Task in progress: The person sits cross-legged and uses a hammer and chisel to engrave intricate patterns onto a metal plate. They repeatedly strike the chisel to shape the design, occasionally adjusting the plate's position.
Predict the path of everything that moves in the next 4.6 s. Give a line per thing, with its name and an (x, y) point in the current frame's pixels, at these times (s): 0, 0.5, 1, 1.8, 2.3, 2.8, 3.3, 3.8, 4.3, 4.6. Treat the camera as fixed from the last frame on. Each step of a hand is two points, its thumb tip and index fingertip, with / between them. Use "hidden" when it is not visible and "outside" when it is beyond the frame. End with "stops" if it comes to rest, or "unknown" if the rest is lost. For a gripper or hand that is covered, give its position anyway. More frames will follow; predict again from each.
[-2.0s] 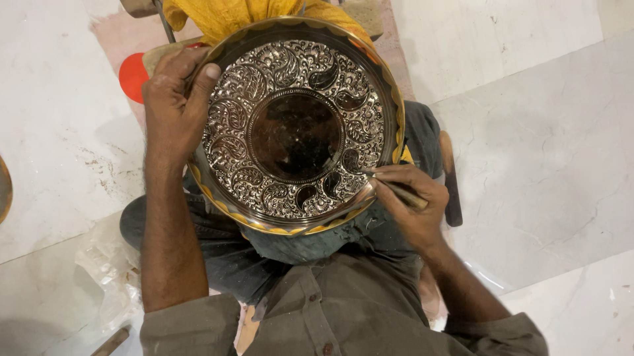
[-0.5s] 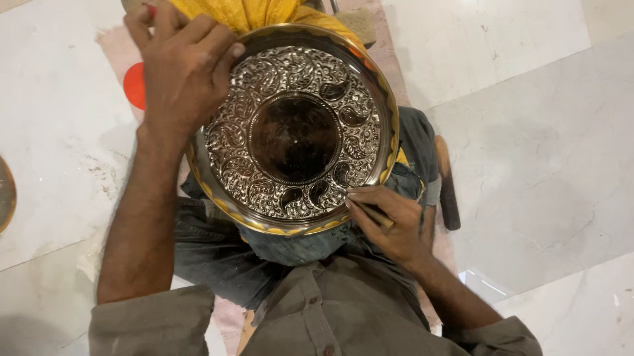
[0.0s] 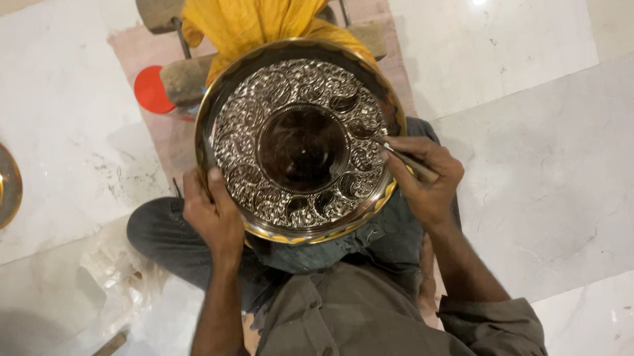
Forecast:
small engraving chisel: (407, 160) (378, 205) (377, 205) (379, 208) (382, 210) (383, 206) (382, 196) stops
left hand: (214, 169)/(215, 170) (250, 64)/(239, 64) (215, 103)/(213, 100) (218, 103)/(213, 100) (220, 102)/(220, 103) stops
right hand: (387, 156)/(392, 145) (360, 202)/(360, 192) (359, 199)/(362, 189) (361, 204)/(361, 195) (364, 211)/(361, 203) (367, 209)/(363, 199) (363, 192)/(364, 184) (365, 195)/(363, 186) (366, 199)/(364, 190) (368, 202)/(365, 192)

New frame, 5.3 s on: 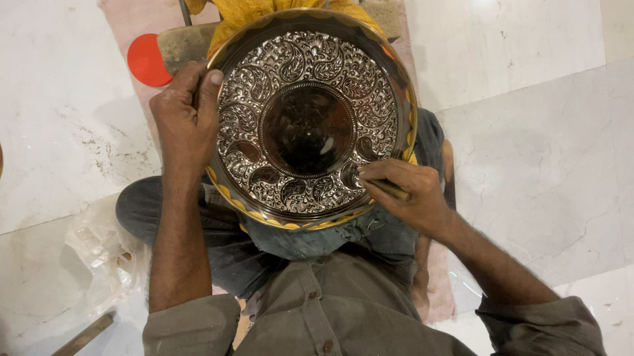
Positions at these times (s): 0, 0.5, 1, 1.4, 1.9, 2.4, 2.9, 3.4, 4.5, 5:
right hand: (364, 186)/(363, 174) (369, 190)/(366, 178) (367, 186)/(364, 176) (367, 188)/(366, 174) (371, 191)/(367, 179) (372, 195)/(368, 184) (368, 191)/(363, 176) (371, 193)/(367, 180) (371, 194)/(367, 184) (371, 197)/(367, 186)

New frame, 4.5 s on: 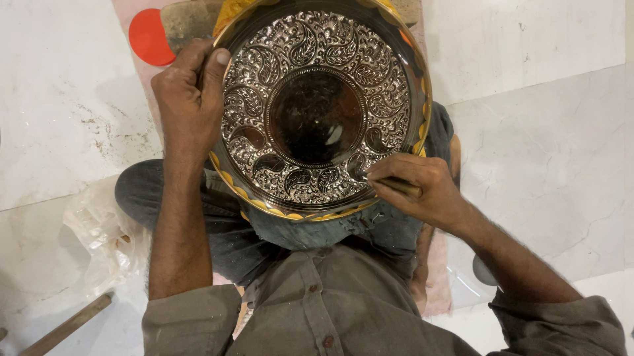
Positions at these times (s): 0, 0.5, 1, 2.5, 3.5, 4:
small engraving chisel: (394, 184) (397, 186) (394, 183) (384, 196) (383, 181) (382, 183)
left hand: (224, 52)/(225, 57) (226, 52)/(226, 61) (226, 52)/(227, 54) (208, 72)/(211, 64) (206, 88)/(207, 82) (204, 85)/(208, 82)
right hand: (374, 187)/(371, 176) (375, 190)/(371, 179) (373, 187)/(369, 174) (368, 180)/(374, 173) (366, 165)/(373, 159) (364, 168)/(370, 161)

